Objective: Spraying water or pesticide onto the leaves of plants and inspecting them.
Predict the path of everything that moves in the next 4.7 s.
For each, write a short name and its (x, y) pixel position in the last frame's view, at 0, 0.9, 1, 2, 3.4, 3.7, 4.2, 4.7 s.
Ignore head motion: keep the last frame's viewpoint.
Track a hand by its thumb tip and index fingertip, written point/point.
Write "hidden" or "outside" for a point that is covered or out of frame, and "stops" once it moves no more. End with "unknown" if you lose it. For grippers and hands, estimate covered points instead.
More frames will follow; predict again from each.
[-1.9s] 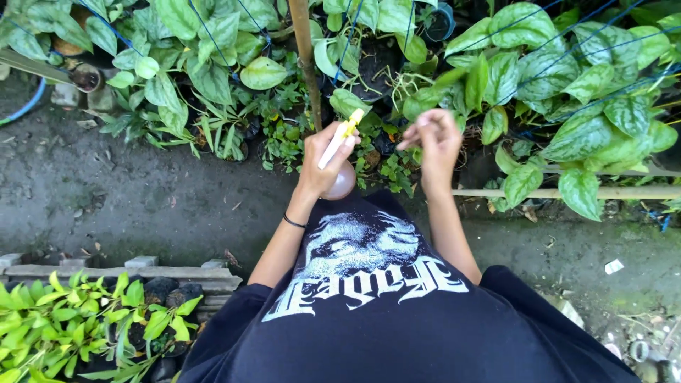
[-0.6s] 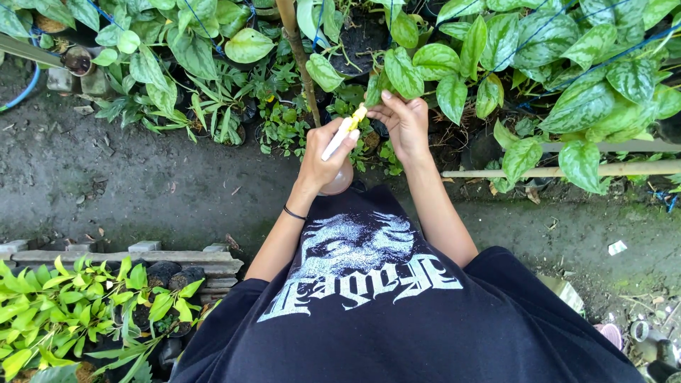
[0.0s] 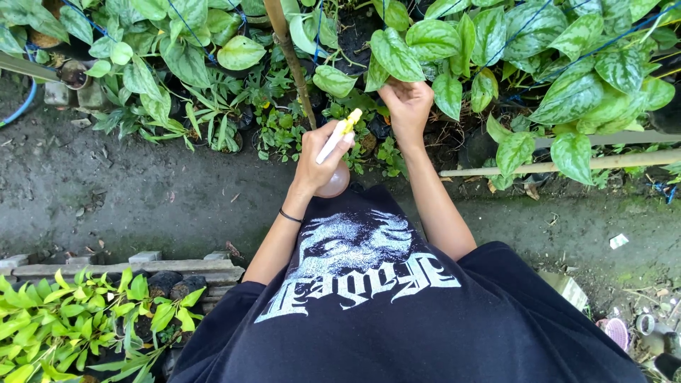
spray bottle with white and yellow nozzle: (334, 159) (305, 160) (297, 165) (242, 172) (214, 132) (215, 119) (206, 126) (209, 122)
hanging vine plant with heart-shaped green leaves: (386, 55) (349, 57) (349, 57) (294, 77) (270, 49) (274, 40) (280, 43) (281, 47)
left hand: (351, 136)/(350, 133) (314, 145)/(318, 134) (302, 149)/(306, 137) (249, 150)/(254, 146) (230, 122)/(240, 116) (230, 107)/(238, 108) (222, 118)/(232, 113) (223, 107)/(237, 105)
right hand: (382, 84)/(385, 69) (351, 135)/(357, 125) (330, 155)/(331, 139) (282, 94)/(278, 99) (281, 66)/(283, 66) (283, 61)/(286, 62) (302, 42)/(301, 53) (307, 38)/(301, 49)

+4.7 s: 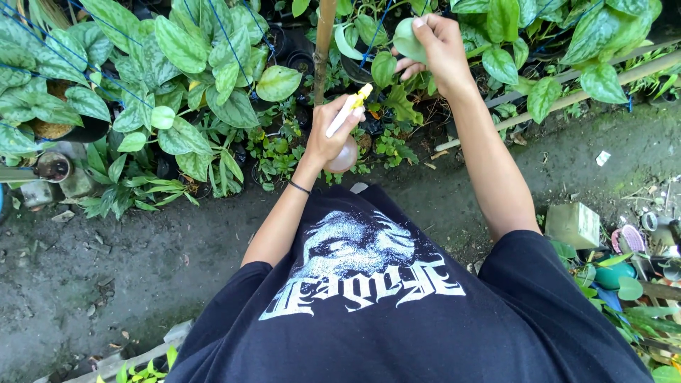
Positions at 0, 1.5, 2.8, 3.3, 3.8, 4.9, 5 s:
spray bottle with white and yellow nozzle: (343, 132) (327, 154) (330, 154) (339, 140) (343, 115) (304, 163) (300, 169)
hanging vine plant with heart-shaped green leaves: (388, 36) (382, 46) (371, 25) (379, 15) (381, 12) (370, 45) (370, 45)
left hand: (360, 110)/(361, 107) (340, 136)/(342, 132) (343, 136)/(344, 134) (357, 120)/(356, 122) (355, 90)/(359, 95) (308, 144)/(310, 134) (302, 153)/(306, 143)
right hand: (418, 18)/(407, 32) (405, 67)/(393, 44) (384, 55)/(367, 36) (390, 19)/(384, 23) (397, 10)/(390, 31) (359, 125)/(364, 95) (338, 132)/(351, 89)

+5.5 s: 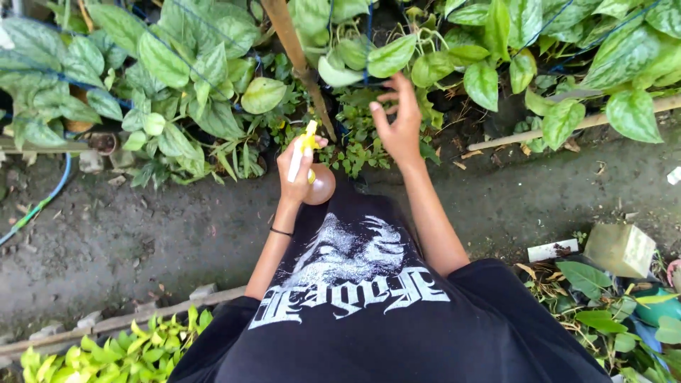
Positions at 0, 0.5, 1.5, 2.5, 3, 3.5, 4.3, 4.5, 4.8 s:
spray bottle with white and yellow nozzle: (309, 165) (293, 154) (279, 157) (300, 145) (300, 151) (290, 164) (295, 156) (301, 143) (312, 136)
hanging vine plant with heart-shaped green leaves: (383, 48) (373, 49) (352, 54) (357, 60) (357, 60) (359, 61) (351, 50) (347, 47) (350, 44)
left hand: (310, 149)/(317, 138) (298, 142)/(308, 128) (286, 148)/(302, 134) (310, 135)/(324, 121) (311, 137)/(314, 142) (301, 157)/(310, 149) (304, 148)/(319, 138) (314, 134)/(325, 123) (324, 126)/(332, 119)
right hand: (375, 105)/(396, 70) (385, 87)/(405, 56) (352, 88)/(354, 70) (361, 85)/(361, 105) (365, 79)/(365, 101) (365, 96)/(363, 99) (345, 73)/(354, 80) (351, 54)/(361, 77) (362, 50)/(368, 72)

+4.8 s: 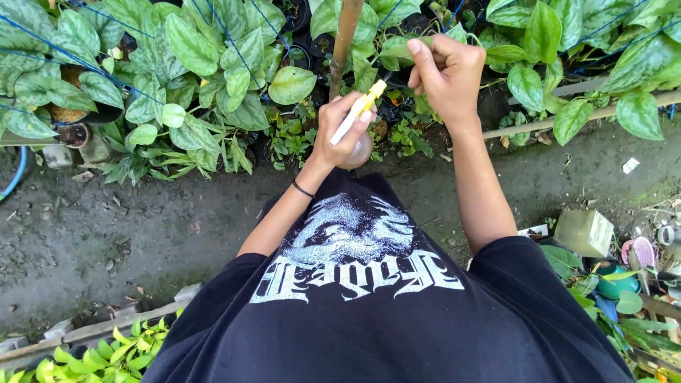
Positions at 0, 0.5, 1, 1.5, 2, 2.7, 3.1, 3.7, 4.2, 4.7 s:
spray bottle with white and yellow nozzle: (352, 128) (331, 139) (314, 143) (314, 151) (324, 154) (310, 159) (307, 161) (311, 150) (333, 131) (335, 131)
hanging vine plant with heart-shaped green leaves: (400, 34) (406, 44) (398, 56) (396, 58) (399, 64) (396, 58) (395, 56) (380, 45) (375, 23) (381, 24)
left hand: (369, 118)/(372, 111) (344, 129)/(348, 113) (320, 131)/(328, 119) (321, 143)/(332, 129) (336, 147)/(341, 140) (323, 152)/(322, 147) (320, 156)/(315, 150) (324, 144)/(327, 130) (350, 128)/(351, 107) (353, 127)/(346, 117)
right hand: (412, 41)/(414, 63) (425, 78)/(423, 71) (337, 101)/(357, 71) (365, 108)/(360, 106) (371, 114)/(366, 106) (377, 98)/(369, 89) (374, 102)/(392, 62) (375, 57)/(376, 50) (392, 38)/(395, 47) (407, 43)/(405, 41)

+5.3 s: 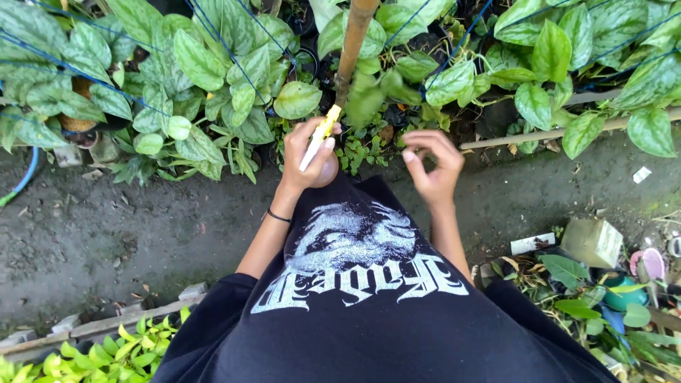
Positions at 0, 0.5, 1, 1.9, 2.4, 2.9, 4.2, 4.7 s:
spray bottle with white and yellow nozzle: (320, 149) (317, 150) (323, 146) (339, 139) (328, 142) (315, 144) (314, 153) (318, 155)
hanging vine plant with heart-shaped green leaves: (402, 59) (402, 59) (411, 44) (409, 40) (401, 42) (387, 46) (401, 82) (387, 75)
left hand: (333, 142)/(334, 125) (330, 142)/(331, 123) (335, 140)/(337, 122) (357, 124)/(349, 126) (342, 135)/(341, 122) (325, 134)/(326, 121) (325, 143)/(327, 128) (328, 145)/(329, 130)
right hand: (407, 148)/(406, 143) (395, 93)/(365, 103) (430, 72)/(413, 80) (445, 70)/(429, 78) (456, 58)/(442, 73) (378, 91)/(394, 61) (456, 72)/(448, 74) (429, 77)/(425, 62)

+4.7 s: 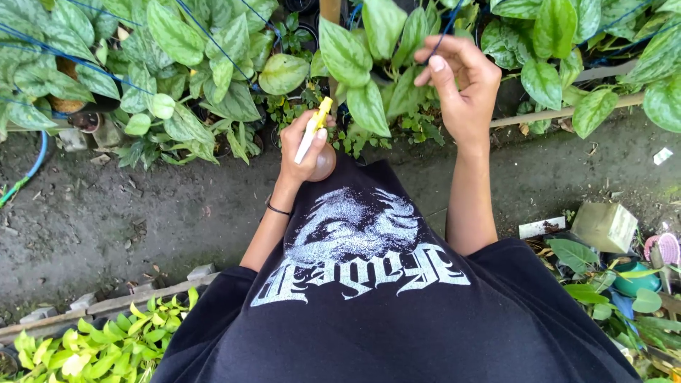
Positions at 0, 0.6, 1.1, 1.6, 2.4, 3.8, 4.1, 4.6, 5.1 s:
spray bottle with white and yellow nozzle: (316, 143) (329, 150) (323, 154) (321, 148) (310, 153) (398, 130) (368, 148) (359, 141) (356, 134)
hanging vine plant with heart-shaped green leaves: (387, 55) (383, 49) (372, 44) (363, 43) (396, 38) (412, 17) (376, 24) (376, 24) (352, 47)
left hand: (326, 132)/(328, 116) (338, 141)/(337, 122) (331, 145)/(332, 128) (337, 128)/(335, 130) (322, 135)/(322, 136) (412, 107)/(407, 117) (375, 129)/(374, 132) (368, 127)/(366, 117) (363, 115)/(361, 112)
right hand: (432, 57)/(428, 40) (430, 84)/(429, 76) (375, 86)/(374, 61) (363, 79)/(366, 66) (395, 70)/(440, 37) (450, 40)/(432, 39) (406, 91)/(394, 96) (368, 49)/(363, 25) (372, 56)/(372, 62)

